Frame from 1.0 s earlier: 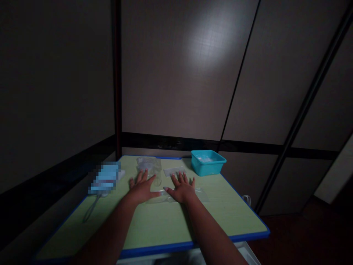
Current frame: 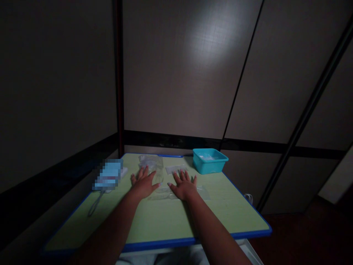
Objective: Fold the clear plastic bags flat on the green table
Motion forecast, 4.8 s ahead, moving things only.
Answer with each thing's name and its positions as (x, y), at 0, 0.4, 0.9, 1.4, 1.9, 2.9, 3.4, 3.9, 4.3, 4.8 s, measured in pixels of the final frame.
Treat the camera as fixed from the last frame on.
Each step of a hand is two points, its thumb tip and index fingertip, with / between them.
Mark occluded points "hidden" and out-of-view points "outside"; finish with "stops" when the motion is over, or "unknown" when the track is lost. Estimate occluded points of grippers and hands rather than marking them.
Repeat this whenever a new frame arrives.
left hand: (159, 184)/(155, 172) (160, 185)/(157, 172) (159, 182)/(155, 171) (159, 186)/(154, 171) (162, 192)/(158, 172) (132, 159)/(151, 158) (130, 159)/(150, 153) (131, 158)/(150, 154) (133, 159)/(138, 167) (135, 159)/(135, 171)

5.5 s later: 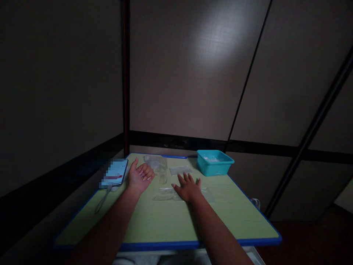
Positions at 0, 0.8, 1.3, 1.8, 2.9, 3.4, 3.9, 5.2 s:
left hand: (140, 159)/(139, 173) (136, 159)/(136, 175) (135, 160)/(137, 175) (138, 160)/(137, 176) (139, 159)/(139, 177) (150, 162)/(144, 181) (173, 184)/(173, 184) (181, 200)/(182, 185)

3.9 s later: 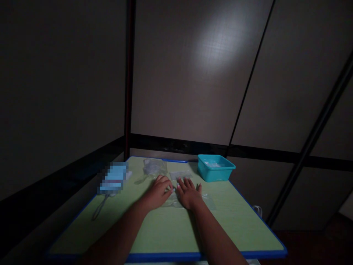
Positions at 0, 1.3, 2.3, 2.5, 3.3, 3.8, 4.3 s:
clear plastic bag: (181, 200) (188, 199) stops
left hand: (172, 190)/(173, 190) (181, 207)/(182, 191) (194, 203)/(181, 184) (193, 206)/(183, 187) stops
right hand: (177, 185)/(179, 178) (201, 189)/(207, 191) (204, 185)/(208, 194) (204, 185)/(208, 194) (204, 186)/(207, 193) (206, 189)/(208, 192) (207, 187)/(208, 191)

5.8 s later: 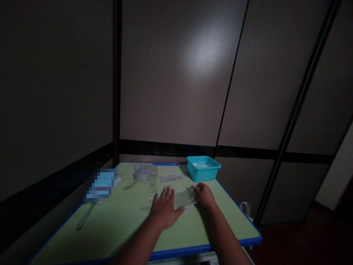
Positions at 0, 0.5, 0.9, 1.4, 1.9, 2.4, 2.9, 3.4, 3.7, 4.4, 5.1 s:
clear plastic bag: (179, 199) (177, 199) (178, 196) (170, 191) (159, 192) (169, 190) (156, 194) (161, 195) stops
right hand: (194, 186)/(195, 191) (192, 185)/(194, 190) (188, 177)/(189, 183) (173, 173)/(175, 177) (157, 176)/(158, 185) (183, 175)/(181, 177) (169, 176)/(160, 182) (178, 207)/(176, 189) (179, 208)/(174, 189) (176, 204)/(173, 188) (175, 203)/(176, 187)

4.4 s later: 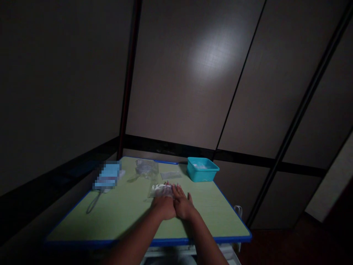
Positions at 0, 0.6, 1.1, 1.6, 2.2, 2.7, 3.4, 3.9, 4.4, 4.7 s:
clear plastic bag: (162, 191) (161, 191) (162, 191) (163, 191) (163, 191) (163, 190) (164, 192) (162, 190) (163, 187) (165, 184)
left hand: (179, 207)/(177, 188) (180, 209)/(176, 196) (181, 209)/(175, 186) (183, 210)/(178, 187) (181, 209)/(177, 185) (179, 212)/(175, 195) (160, 188)/(159, 194) (160, 184)/(159, 189) (157, 180)/(157, 183) (161, 178)/(158, 176)
right hand: (175, 200)/(173, 185) (175, 199)/(176, 184) (175, 198)/(177, 185) (175, 201)/(174, 185) (175, 199)/(175, 185) (173, 201)/(176, 185) (173, 199)/(175, 183) (167, 198)/(167, 185) (172, 192)/(169, 184) (172, 193)/(170, 184)

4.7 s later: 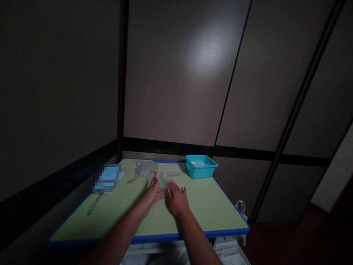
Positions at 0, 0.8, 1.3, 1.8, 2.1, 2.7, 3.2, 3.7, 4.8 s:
clear plastic bag: (163, 183) (158, 190) (156, 192) (156, 192) (155, 193) (152, 193) (160, 193) (158, 190) (158, 195)
left hand: (159, 177)/(156, 175) (155, 182)/(151, 174) (155, 184)/(150, 176) (150, 187)/(151, 179) (148, 186)/(149, 180) (174, 193)/(171, 183) (165, 196)/(159, 188) (167, 194)/(166, 185) (153, 194)/(154, 183)
right hand: (170, 191)/(168, 182) (164, 196)/(162, 187) (164, 196)/(161, 189) (162, 198)/(164, 186) (161, 199)/(161, 189) (162, 203)/(159, 187) (162, 200)/(163, 188) (161, 202)/(161, 187) (165, 197)/(162, 187)

